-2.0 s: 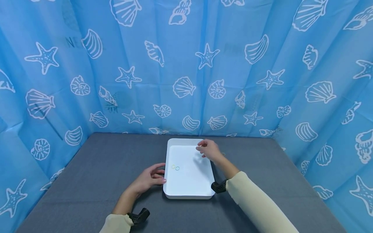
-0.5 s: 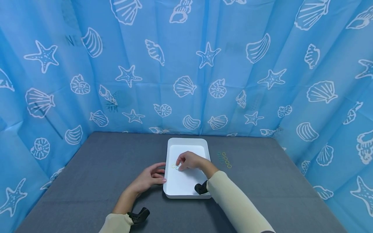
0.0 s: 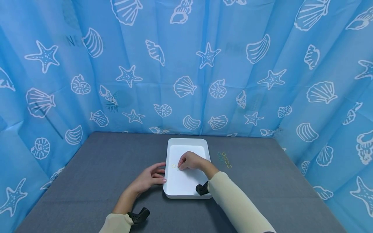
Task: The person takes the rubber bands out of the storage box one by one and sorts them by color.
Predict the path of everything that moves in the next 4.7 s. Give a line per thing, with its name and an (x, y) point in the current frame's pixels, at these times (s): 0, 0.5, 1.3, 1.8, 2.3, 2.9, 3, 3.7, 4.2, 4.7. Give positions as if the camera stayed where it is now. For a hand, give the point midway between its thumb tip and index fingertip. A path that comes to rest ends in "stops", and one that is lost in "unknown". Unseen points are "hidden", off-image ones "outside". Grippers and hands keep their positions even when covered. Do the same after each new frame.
green rubber band: (178, 169) (180, 168) (197, 160) (212, 160) (219, 165) (223, 168) (223, 168) (224, 166) stops
right hand: (183, 169) (185, 167) (201, 159) (217, 158) (224, 164) (227, 167) (227, 166) (228, 166) (228, 160) (218, 148)

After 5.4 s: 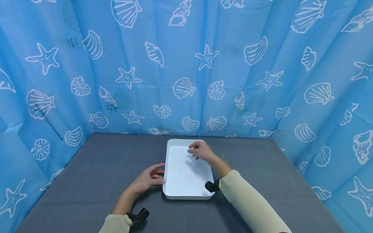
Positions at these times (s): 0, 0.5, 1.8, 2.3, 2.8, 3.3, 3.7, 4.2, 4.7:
yellow rubber band: (173, 168) (173, 168) (173, 168) (176, 168) (179, 168) (186, 163) (192, 160) (204, 160) (213, 166)
right hand: (192, 150) (180, 158) (178, 168) (181, 168) (184, 166) (190, 161) (196, 158) (208, 158) (217, 164)

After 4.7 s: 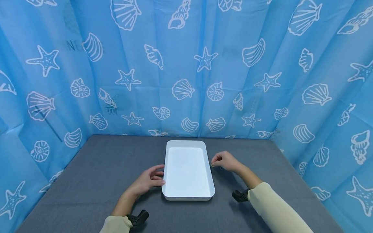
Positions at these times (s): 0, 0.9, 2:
yellow rubber band: (212, 166) (227, 172) (229, 173)
right hand: (216, 165) (230, 170) (233, 171)

